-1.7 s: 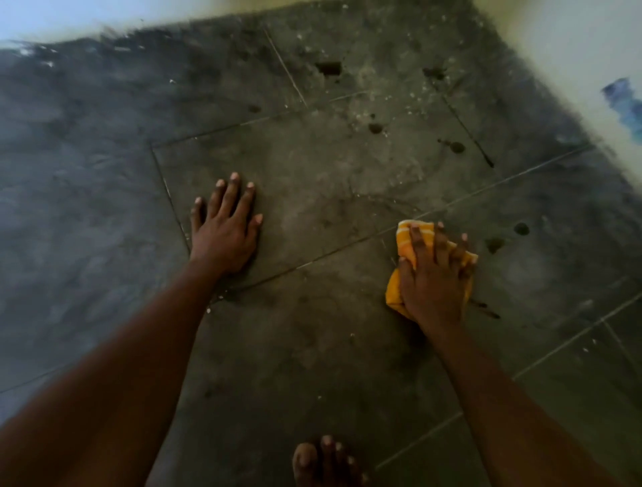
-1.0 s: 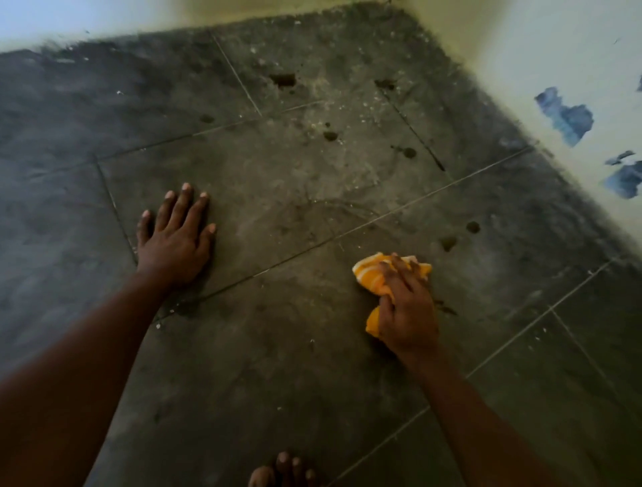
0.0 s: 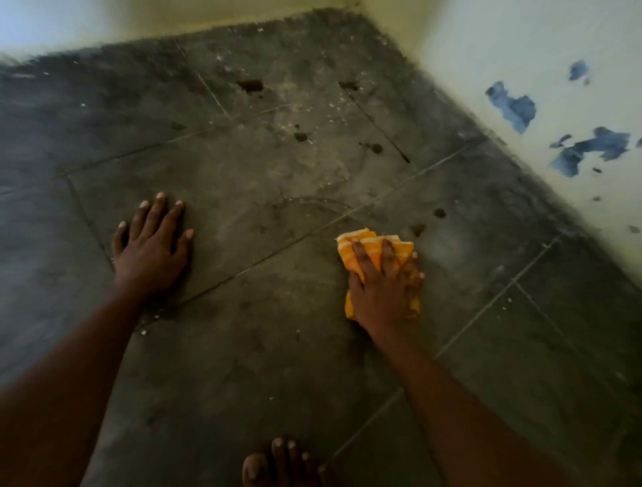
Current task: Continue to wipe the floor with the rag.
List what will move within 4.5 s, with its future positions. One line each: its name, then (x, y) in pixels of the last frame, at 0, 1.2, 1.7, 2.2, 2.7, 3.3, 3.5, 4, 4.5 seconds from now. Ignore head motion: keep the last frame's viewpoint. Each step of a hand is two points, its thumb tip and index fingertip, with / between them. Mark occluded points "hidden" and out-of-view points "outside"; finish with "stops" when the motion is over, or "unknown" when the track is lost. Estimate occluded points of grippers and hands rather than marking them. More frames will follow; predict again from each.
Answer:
orange striped rag: (381, 276) (310, 255) (257, 201) (246, 158) (216, 124) (166, 72) (107, 97) (98, 92) (189, 63)
left hand: (187, 231)/(176, 203) (138, 193)/(128, 171) (96, 159)/(84, 140) (92, 159)/(79, 142) (91, 158)/(73, 136) (91, 164)/(79, 145) (91, 163)/(77, 142) (93, 165)/(78, 143) (90, 159)/(75, 137)
right hand: (352, 276)/(358, 246) (291, 268)/(289, 233) (238, 217)/(232, 184) (230, 170)/(226, 139) (195, 129)/(198, 104) (135, 71)/(140, 49) (91, 112)/(76, 88) (77, 109)/(64, 84) (169, 69)/(169, 47)

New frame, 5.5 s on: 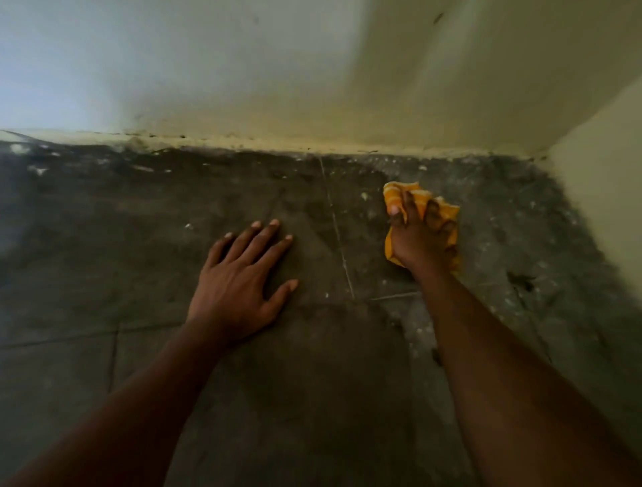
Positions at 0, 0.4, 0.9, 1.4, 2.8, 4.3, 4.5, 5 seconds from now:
orange striped rag: (421, 226) (409, 230) (371, 188) (382, 187) (438, 387) outside outside outside
left hand: (294, 281)/(288, 235) (295, 272)/(288, 230) (296, 269)/(291, 232) (295, 269)/(291, 231) (324, 368)/(313, 313) outside/(358, 440) outside/(391, 463) outside/(411, 484)
right hand: (394, 210)/(409, 194) (388, 236)/(388, 207) (344, 192)/(345, 162) (356, 196)/(363, 165) (410, 418)/(414, 368) outside outside outside

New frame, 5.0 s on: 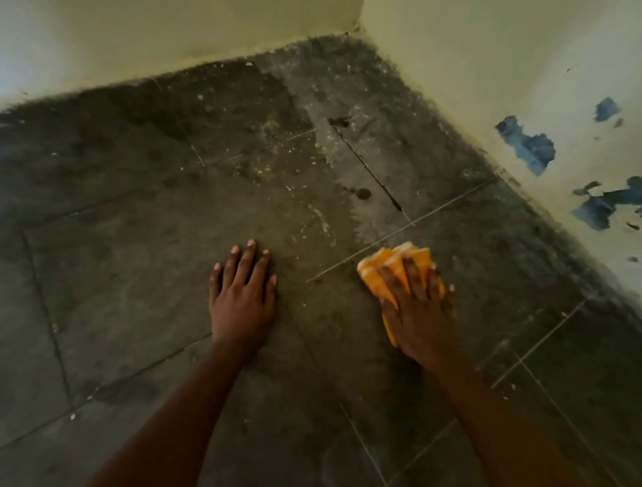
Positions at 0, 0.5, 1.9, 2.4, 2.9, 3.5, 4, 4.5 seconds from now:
orange striped rag: (404, 289) (426, 326) (479, 337) (472, 320) (482, 281) (481, 283) (439, 268) (415, 247)
left hand: (271, 278)/(263, 253) (302, 287)/(295, 257) (318, 258)/(311, 227) (332, 208)/(316, 186) (333, 214)/(311, 194) (333, 214)/(313, 195) (330, 213)/(309, 195) (326, 218)/(311, 197)
right hand: (383, 301)/(386, 268) (398, 338)/(404, 302) (465, 355)/(460, 323) (450, 333)/(455, 296) (462, 298)/(463, 264) (458, 301)/(467, 270) (415, 287)/(422, 257) (401, 263)/(406, 230)

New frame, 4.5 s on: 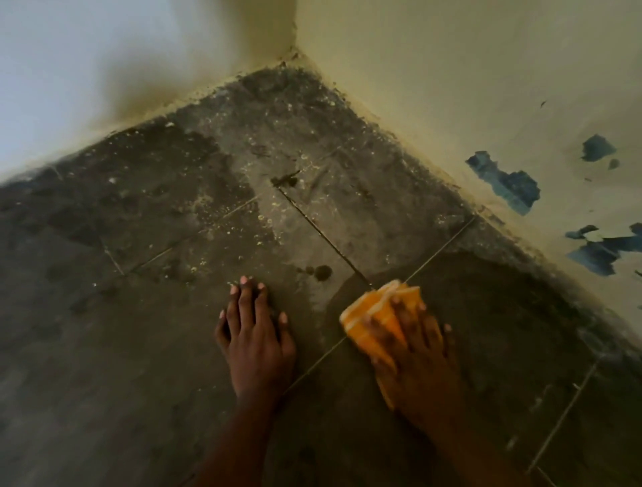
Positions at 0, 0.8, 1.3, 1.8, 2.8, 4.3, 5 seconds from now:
orange striped rag: (391, 335) (347, 279) (323, 253) (319, 237) (305, 180) (265, 187) (238, 140)
left hand: (279, 317)/(260, 289) (248, 310)/(238, 275) (245, 313)/(235, 277) (245, 307)/(230, 275) (205, 251)/(199, 221) (196, 224)/(164, 194) (197, 221)/(165, 191)
right hand: (377, 359)/(378, 315) (318, 299)/(321, 260) (296, 271)/(302, 235) (297, 257)/(297, 226) (278, 189)/(291, 163) (250, 204)/(243, 175) (226, 155)/(220, 133)

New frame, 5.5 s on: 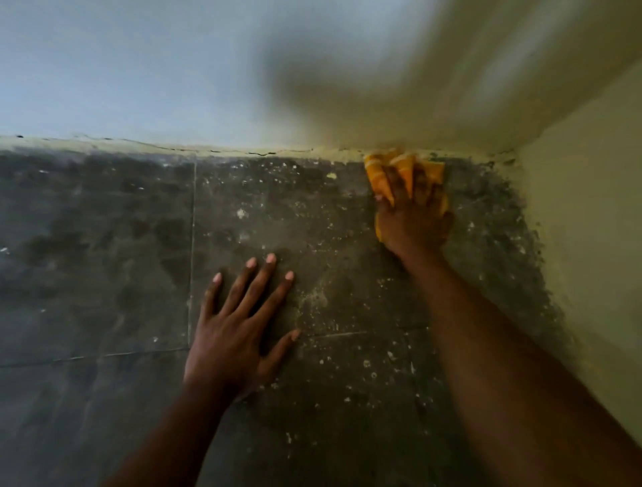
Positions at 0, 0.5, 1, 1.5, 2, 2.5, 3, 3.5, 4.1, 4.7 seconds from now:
orange striped rag: (406, 193) (434, 218) (484, 187) (516, 228) (512, 311) (546, 446) outside outside outside outside
left hand: (293, 331)/(284, 273) (334, 285)/(316, 245) (356, 271)/(345, 231) (358, 269)/(345, 232) (363, 284)/(355, 251) (430, 368)/(414, 314) (413, 372)/(414, 335) (415, 391)/(423, 353) (415, 396)/(418, 357) (388, 440)/(394, 397)
right hand: (380, 197)/(394, 170) (414, 227)/(430, 196) (460, 190)/(478, 168) (482, 238)/(498, 214) (483, 331)/(498, 297) (521, 482)/(521, 428) outside outside outside outside/(508, 460)

